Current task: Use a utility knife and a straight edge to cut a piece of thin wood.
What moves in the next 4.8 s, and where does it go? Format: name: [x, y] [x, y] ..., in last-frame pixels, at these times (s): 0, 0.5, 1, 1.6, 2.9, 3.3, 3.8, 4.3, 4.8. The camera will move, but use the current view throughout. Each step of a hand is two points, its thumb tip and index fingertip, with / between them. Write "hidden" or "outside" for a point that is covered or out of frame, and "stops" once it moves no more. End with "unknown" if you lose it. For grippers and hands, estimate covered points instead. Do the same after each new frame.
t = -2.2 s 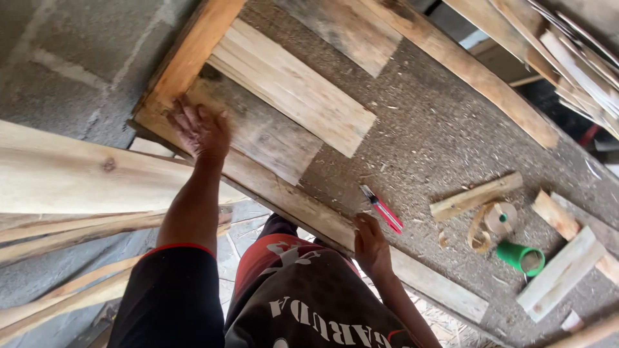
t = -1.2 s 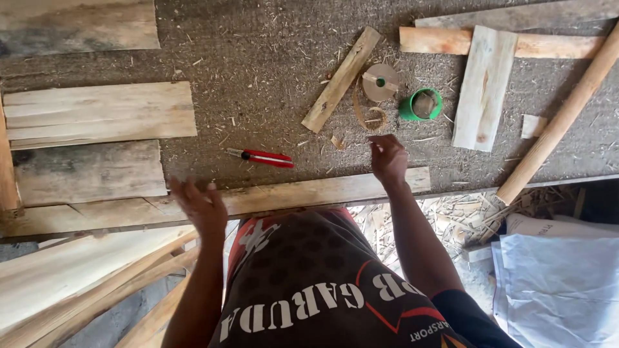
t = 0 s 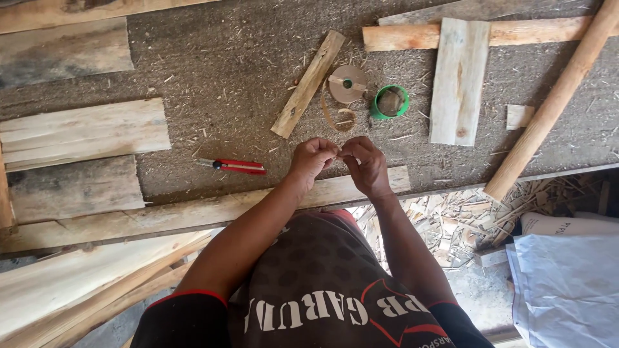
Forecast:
short strip of brown paper tape: [339, 152] [374, 130] [381, 113] [377, 107] [376, 108] [374, 106] [375, 107] [346, 107] [261, 131]
left hand: [336, 149]/[336, 149] [374, 121]/[372, 121] [379, 106]/[374, 107] [374, 99]/[347, 104] [365, 100]/[357, 84] [365, 98]/[356, 81] [365, 98]/[356, 81] [332, 106]/[320, 91] [236, 136]/[223, 125]
right hand: [345, 155]/[343, 153] [385, 128]/[378, 125] [387, 107]/[387, 107] [382, 100]/[392, 97] [385, 101]/[393, 92] [372, 100]/[390, 96] [387, 102]/[389, 100] [351, 104]/[352, 105] [247, 129]/[248, 132]

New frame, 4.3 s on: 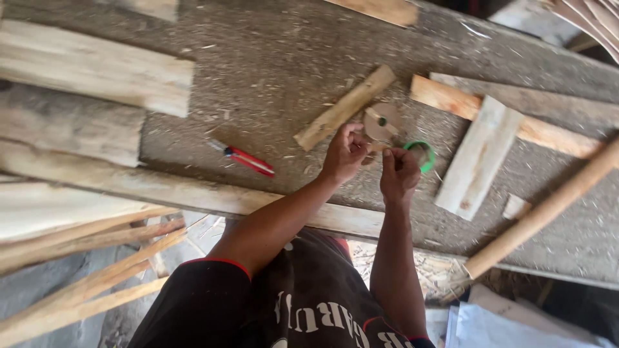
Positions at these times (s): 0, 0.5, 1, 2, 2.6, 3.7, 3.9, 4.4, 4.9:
short strip of brown paper tape: [376, 147] [271, 140] [193, 124] [162, 113] [89, 68] [18, 43] [15, 44] [18, 48] [1, 37]
left hand: [370, 145]/[362, 126] [265, 140]/[254, 123] [159, 121]/[144, 108] [30, 58]/outside [35, 55]/outside [38, 59]/[3, 44] [42, 62]/[6, 47] [39, 62]/[11, 52] [35, 60]/outside
right hand: [389, 150]/[389, 151] [279, 138]/[279, 141] [199, 120]/[201, 126] [165, 107]/[168, 111] [86, 67]/[92, 68] [13, 39]/[21, 38] [8, 39]/[19, 37] [7, 50]/[25, 37] outside/[1, 26]

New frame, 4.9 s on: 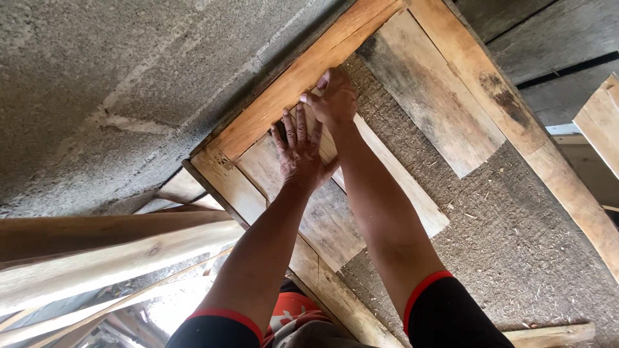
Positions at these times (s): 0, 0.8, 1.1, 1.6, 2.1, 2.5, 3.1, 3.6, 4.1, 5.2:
left hand: [346, 157]/[318, 112] [346, 156]/[318, 114] [345, 156]/[317, 115] [344, 157]/[318, 114] [345, 157]/[317, 112] [346, 158]/[318, 113] [345, 157]/[316, 112] [345, 156]/[316, 113] [343, 155]/[316, 112] [335, 148]/[313, 107]
right hand: [301, 97]/[322, 84] [311, 89]/[325, 85] [302, 98]/[326, 81] [304, 99]/[325, 80] [298, 98]/[326, 77] [293, 105]/[332, 60] [294, 105]/[326, 75] [296, 99]/[324, 78] [311, 85]/[325, 80] [338, 163]/[336, 163]

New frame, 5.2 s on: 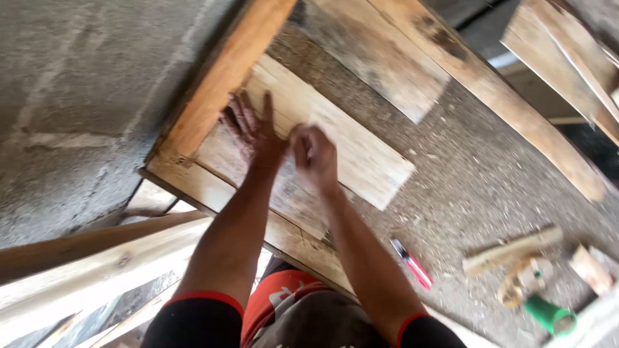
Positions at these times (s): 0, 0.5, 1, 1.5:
left hand: [298, 125]/[265, 90] [311, 124]/[264, 87] [312, 125]/[256, 88] [325, 161]/[277, 125]
right hand: [300, 139]/[297, 139] [380, 256]/[382, 254] [421, 295]/[423, 295] [461, 331]/[464, 329]

